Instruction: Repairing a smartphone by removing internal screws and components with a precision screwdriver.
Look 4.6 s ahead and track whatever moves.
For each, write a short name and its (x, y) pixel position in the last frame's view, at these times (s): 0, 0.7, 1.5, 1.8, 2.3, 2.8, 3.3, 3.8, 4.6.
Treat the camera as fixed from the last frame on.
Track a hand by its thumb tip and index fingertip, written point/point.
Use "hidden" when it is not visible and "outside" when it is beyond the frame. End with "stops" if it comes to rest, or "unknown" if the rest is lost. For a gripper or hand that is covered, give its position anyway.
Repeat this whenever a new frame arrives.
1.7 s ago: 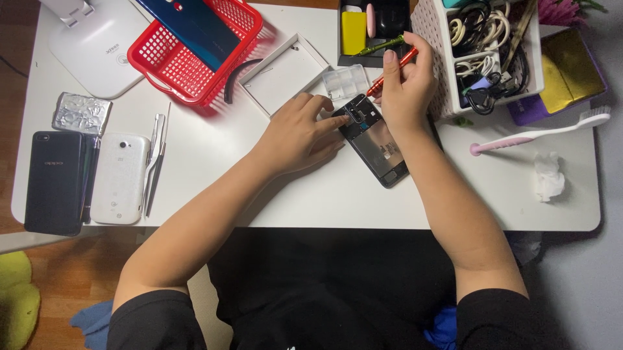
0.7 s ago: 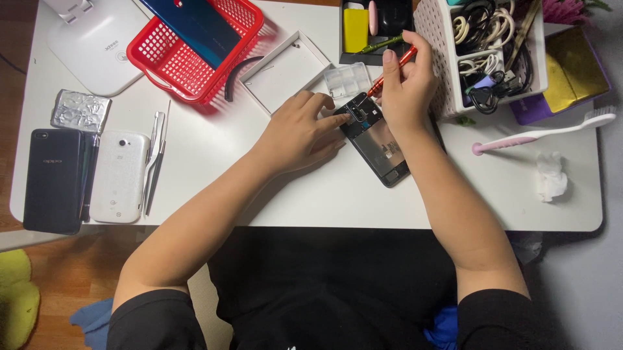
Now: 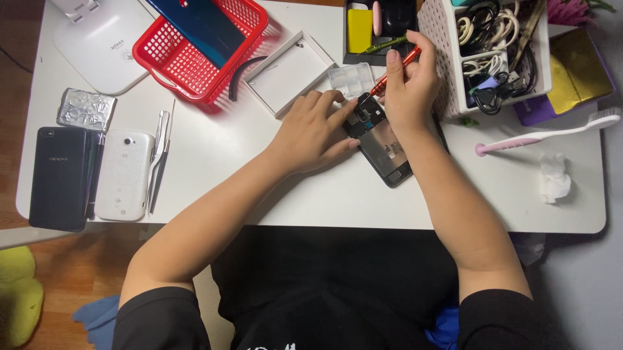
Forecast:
red precision screwdriver: (394, 71) (401, 71) (392, 76) (391, 76) (372, 85) (374, 81) stops
right hand: (395, 51)/(404, 37) (403, 50)/(415, 34) (392, 56)/(404, 38) (390, 58)/(402, 38) (374, 72)/(371, 47) (383, 67)/(379, 40) (368, 71)/(368, 50) (357, 76)/(378, 50) (357, 74)/(373, 52)

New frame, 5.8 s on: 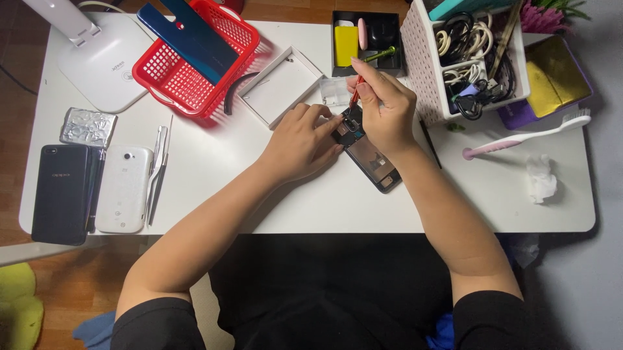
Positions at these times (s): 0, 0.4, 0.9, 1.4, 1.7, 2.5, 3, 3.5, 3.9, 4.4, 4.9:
right hand: (362, 80)/(355, 63) (359, 82)/(356, 59) (356, 82)/(356, 60) (355, 81)/(357, 65) (364, 78)/(354, 58) (347, 86)/(357, 66) (349, 86)/(350, 66) (361, 79)/(362, 56) (350, 85)/(356, 62) (355, 86)/(357, 57) (357, 88)/(357, 57)

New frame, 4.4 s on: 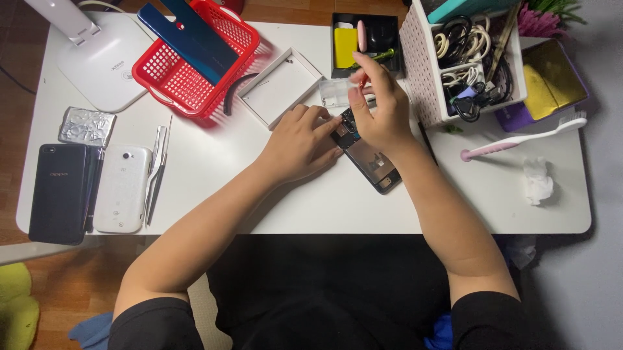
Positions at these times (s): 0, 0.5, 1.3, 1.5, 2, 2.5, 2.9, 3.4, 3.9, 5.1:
red precision screwdriver: (362, 86) (362, 85) (363, 93) (359, 88) (362, 90) (369, 89) (384, 84) (380, 87) (364, 92) (357, 89)
opened black smartphone with exposed internals: (367, 150) (367, 150) (366, 150) (366, 149) (366, 149) (366, 150) (366, 153) (320, 170) (284, 168) (299, 165)
left hand: (340, 150)/(340, 119) (339, 151)/(339, 119) (339, 150)/(338, 119) (339, 150)/(339, 119) (339, 150)/(339, 120) (341, 154)/(342, 123) (343, 166)/(348, 139) (303, 193)/(296, 173) (270, 187)/(260, 168) (321, 167)/(303, 139)
right hand: (354, 86)/(355, 57) (355, 88)/(356, 57) (347, 86)/(360, 63) (362, 83)/(357, 54) (366, 81)/(361, 57) (376, 78)/(378, 51) (397, 70)/(404, 43) (384, 72)/(405, 44) (366, 79)/(381, 58) (358, 81)/(370, 78)

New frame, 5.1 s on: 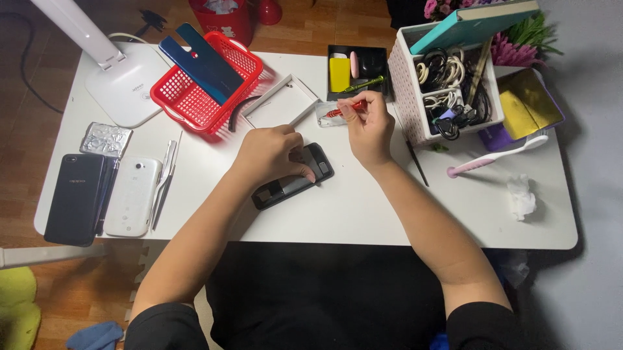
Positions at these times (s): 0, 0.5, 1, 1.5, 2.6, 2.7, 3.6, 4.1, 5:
left hand: (312, 179)/(297, 153) (312, 174)/(298, 148) (315, 173)/(301, 144) (317, 169)/(305, 142) (318, 172)/(306, 137) (320, 175)/(308, 138) (324, 169)/(312, 134) (324, 166)/(311, 136) (322, 160)/(312, 136)
right hand: (345, 103)/(356, 100) (350, 100)/(359, 97) (351, 101)/(358, 98) (360, 100)/(365, 95) (352, 106)/(358, 98) stops

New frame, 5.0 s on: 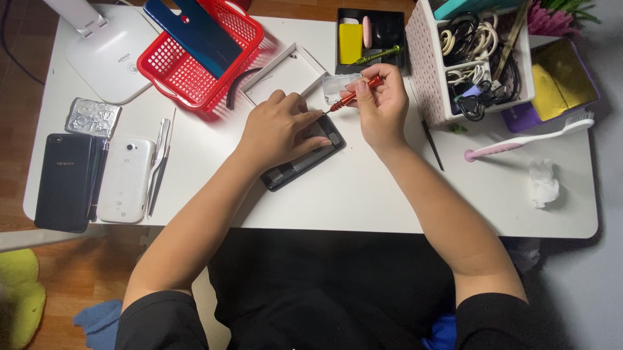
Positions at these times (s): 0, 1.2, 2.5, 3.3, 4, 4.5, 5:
right hand: (362, 82)/(366, 75) (363, 79)/(369, 74) (365, 79)/(370, 72) (364, 79)/(370, 73) (364, 79)/(369, 73) (363, 79)/(368, 74) (344, 90)/(350, 66)

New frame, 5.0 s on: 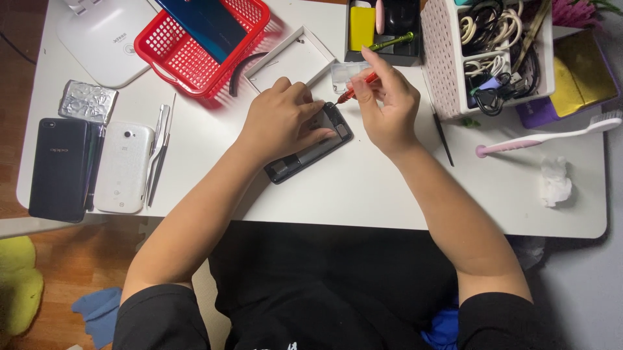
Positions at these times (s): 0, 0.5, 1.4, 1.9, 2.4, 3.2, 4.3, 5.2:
red precision screwdriver: (357, 87) (343, 91) (351, 93) (358, 91) (358, 91) (347, 92) (347, 90) (348, 87)
left hand: (335, 135)/(318, 110) (335, 136)/(320, 109) (338, 140)/(331, 112) (341, 142)/(330, 116) (341, 142)/(328, 116) (341, 141)/(326, 119) (341, 142)/(327, 120) (341, 142)/(330, 115)
right hand: (357, 79)/(365, 53) (348, 84)/(344, 51) (342, 90)/(344, 61) (351, 80)/(361, 61) (352, 80)/(363, 60) (352, 84)/(345, 55) (348, 83)/(342, 55) (348, 81)/(346, 49)

